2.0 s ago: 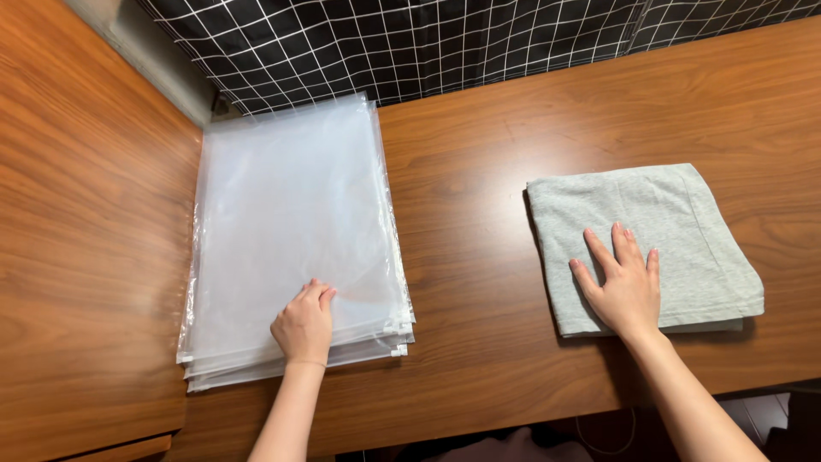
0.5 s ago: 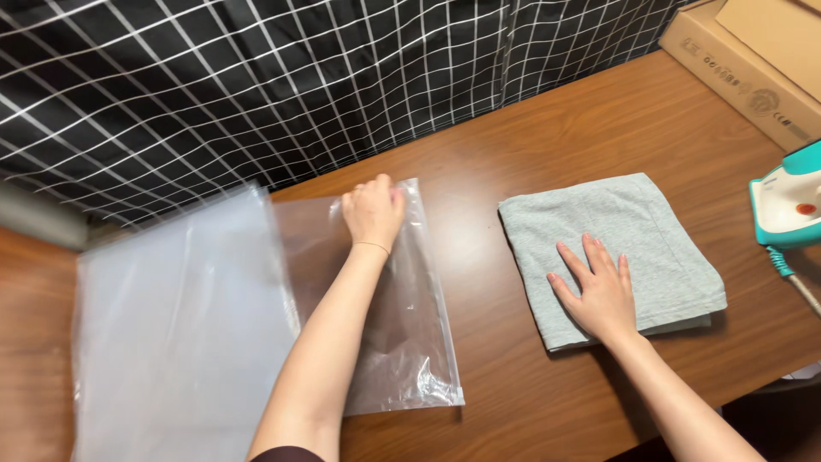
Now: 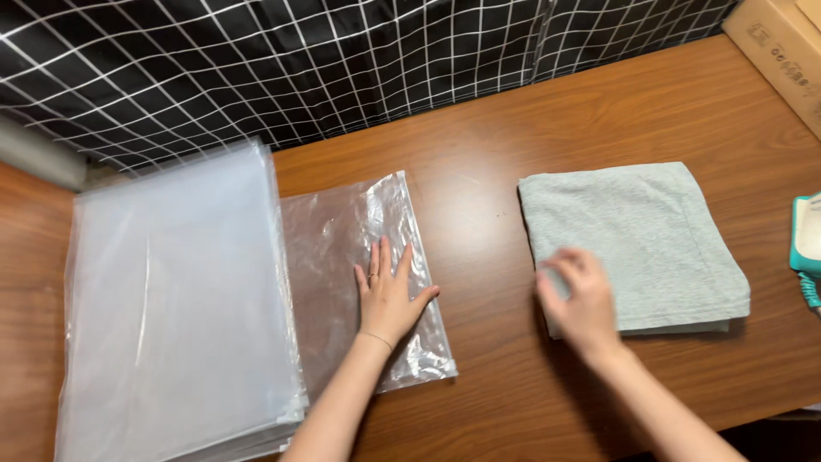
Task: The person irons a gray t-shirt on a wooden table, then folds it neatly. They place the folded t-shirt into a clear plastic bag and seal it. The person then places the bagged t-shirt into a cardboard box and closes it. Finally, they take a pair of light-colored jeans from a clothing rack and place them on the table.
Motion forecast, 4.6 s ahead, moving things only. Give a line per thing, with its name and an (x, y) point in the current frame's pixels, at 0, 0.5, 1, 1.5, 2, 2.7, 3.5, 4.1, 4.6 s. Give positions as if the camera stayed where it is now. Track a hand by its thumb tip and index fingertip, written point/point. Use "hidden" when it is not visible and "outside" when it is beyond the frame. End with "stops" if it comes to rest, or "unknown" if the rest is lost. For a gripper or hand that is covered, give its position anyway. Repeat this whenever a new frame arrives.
folded gray t-shirt: (632, 246) (632, 246) (632, 246) (632, 246) (632, 246) (632, 246) (549, 352) (550, 365) (516, 362)
clear plastic zip bag: (314, 295) (302, 311) (292, 312) (299, 312) (307, 311) (307, 312) (299, 310) (295, 321) (314, 303)
left hand: (433, 293)/(404, 250) (453, 414)/(432, 367) (434, 380)/(428, 378) (429, 386)/(423, 391) (430, 391)/(424, 391) (434, 312)/(419, 298) (414, 316)/(410, 295) (403, 325)/(397, 297) (433, 323)/(437, 298)
right hand: (536, 279)/(539, 267) (437, 365)/(452, 378) (432, 356)/(446, 380) (428, 282)/(448, 308) (416, 204)/(431, 224) (462, 208)/(475, 198) (514, 323)/(538, 287) (571, 352)/(562, 320) (507, 310)/(513, 290)

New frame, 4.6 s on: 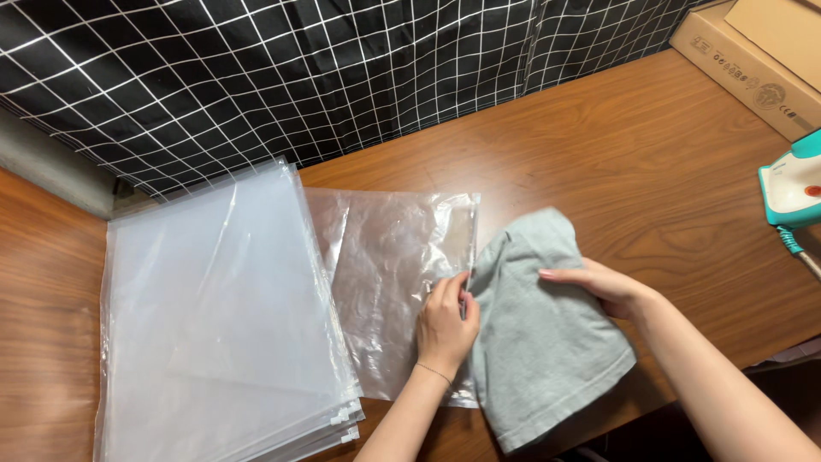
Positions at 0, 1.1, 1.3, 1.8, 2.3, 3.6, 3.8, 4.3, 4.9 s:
folded gray t-shirt: (545, 327) (530, 335) (580, 306) (530, 285) (516, 271) (512, 172) (514, 168) (540, 192) (540, 192)
clear plastic zip bag: (349, 293) (449, 243) (531, 229) (515, 235) (520, 229) (507, 229) (512, 227) (520, 219) (503, 216)
left hand: (463, 300)/(464, 277) (576, 323)/(586, 312) (570, 327)/(588, 314) (552, 336)/(579, 333) (475, 340)/(512, 319) (460, 338)/(476, 317) (473, 360)/(466, 314) (448, 330)/(443, 351) (406, 319)/(406, 338)
right hand: (532, 278)/(531, 266) (558, 287)/(547, 270) (604, 288)/(590, 286) (553, 258)/(538, 270) (556, 259)/(593, 218) (494, 234)/(484, 209) (529, 259)/(498, 216) (473, 362)/(460, 367) (633, 314)/(627, 319)

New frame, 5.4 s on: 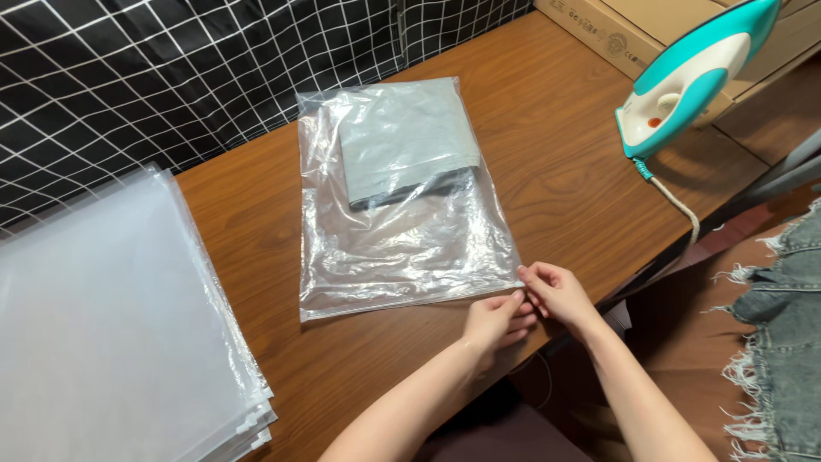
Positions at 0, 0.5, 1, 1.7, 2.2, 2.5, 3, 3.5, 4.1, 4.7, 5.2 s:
folded gray t-shirt: (407, 141) (407, 141) (407, 141) (407, 141) (407, 141) (425, 213) (440, 260) stops
clear plastic zip bag: (402, 193) (404, 195) (413, 193) (429, 224) (437, 235) (441, 270) (444, 294) (437, 279) (437, 270) stops
left hand: (520, 292)/(524, 302) (510, 278)/(510, 288) (373, 298)/(380, 308) (278, 334)/(280, 307) (320, 283)/(349, 261) (325, 332)/(334, 347) (337, 333)/(349, 372) (346, 298)/(307, 274) (423, 252)/(404, 214) (421, 250)/(404, 219) (358, 259)/(324, 230)
right hand: (515, 270)/(520, 289) (524, 271)/(524, 289) (535, 269)/(540, 287) (568, 267)/(572, 257) (519, 244)/(495, 231) (532, 276)/(526, 289) (526, 288)/(542, 311) (519, 252)/(531, 211) (439, 237)/(431, 202) (436, 237)/(429, 207) (472, 211)/(466, 188)

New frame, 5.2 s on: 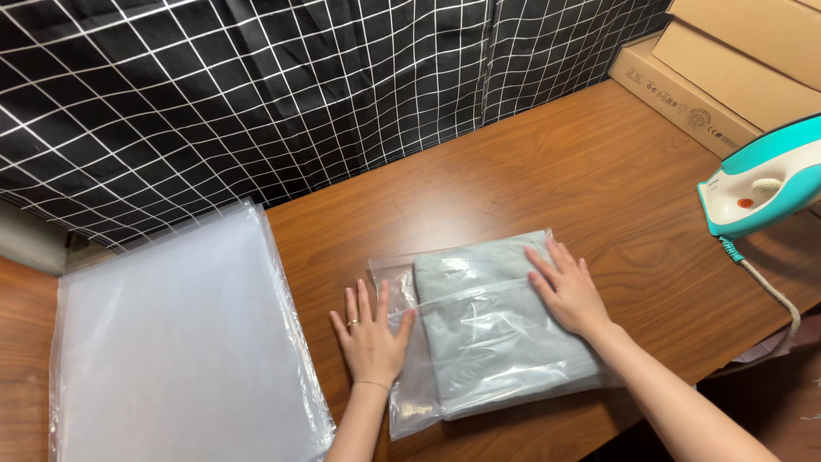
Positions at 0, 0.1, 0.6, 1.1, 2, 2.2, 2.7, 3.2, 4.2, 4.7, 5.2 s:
folded gray t-shirt: (503, 323) (503, 323) (501, 324) (525, 261) (490, 272) stops
clear plastic zip bag: (490, 330) (492, 331) (483, 330) (509, 271) (477, 285) stops
left hand: (411, 314)/(380, 280) (393, 320)/(361, 292) (390, 379)/(381, 382) (436, 322)/(431, 322) outside outside outside unknown
right hand: (528, 277)/(522, 252) (547, 271)/(549, 246) (564, 317)/(574, 332) (580, 250)/(588, 251) (497, 253)/(496, 254) (421, 372)/(418, 379) outside outside outside unknown

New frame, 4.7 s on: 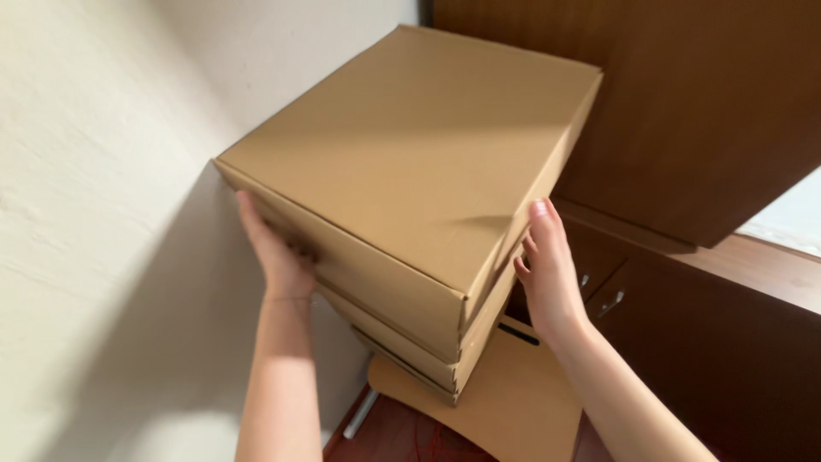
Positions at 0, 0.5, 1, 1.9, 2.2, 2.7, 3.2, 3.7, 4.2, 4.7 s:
brown cardboard box with hinged lid: (417, 167) (539, 166) (392, 190) (770, 228) (774, 169) (726, 161) (724, 148) (721, 147) (724, 145) (771, 104)
left hand: (237, 185)/(263, 204) (422, 153)/(362, 163) (197, 363)/(207, 332) (720, 277)/(609, 246) (711, 200)/(638, 178) (622, 132)/(629, 123) (635, 117)/(635, 113) (628, 123)/(626, 124) (616, 128)/(619, 130) (657, 33)/(655, 40)
right hand: (533, 208)/(540, 201) (663, 226)/(715, 209) (584, 285)/(581, 171) outside outside outside outside outside outside outside

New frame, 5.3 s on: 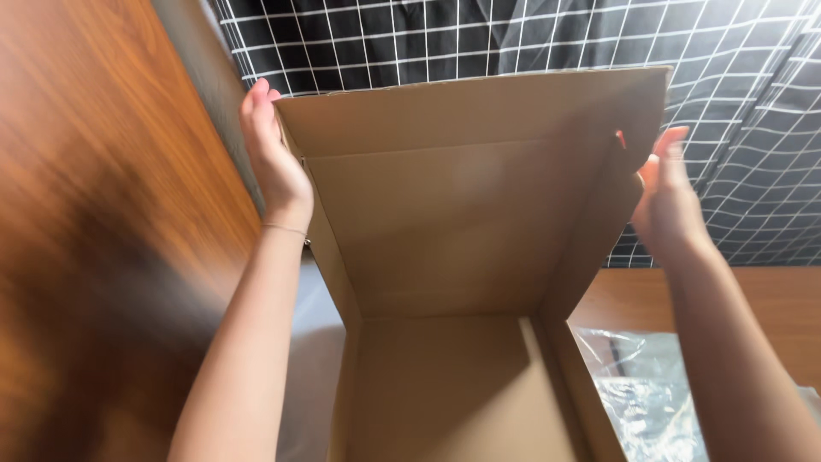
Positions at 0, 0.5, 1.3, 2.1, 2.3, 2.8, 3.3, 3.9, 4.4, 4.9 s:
folded gray t-shirt: (686, 398) (686, 398) (686, 398) (716, 428) (721, 428) (798, 398) (516, 384) (476, 412) (459, 407) (459, 407)
clear plastic zip bag: (654, 395) (654, 395) (654, 395) (710, 429) (717, 428) (773, 395) (490, 387) (460, 415) (448, 410) (448, 410)
brown cardboard box with hinged lid: (455, 314) (445, 282) (448, 316) stops
left hand: (252, 100)/(259, 80) (299, 134)/(259, 101) (404, 253)/(373, 218) (602, 398)/(553, 366) (622, 386)/(589, 379) (649, 336)/(638, 336) (391, 349)/(391, 348) (385, 373)/(377, 380) (371, 340)/(361, 304) (327, 284)/(316, 275)
right hand: (678, 133)/(594, 137) (594, 164)/(564, 175) (628, 320)/(631, 301) (791, 414)/(811, 427) (793, 408)/(794, 425) outside (610, 347)/(598, 357) (539, 365)/(556, 383) (545, 324)/(553, 301) (538, 286)/(564, 265)

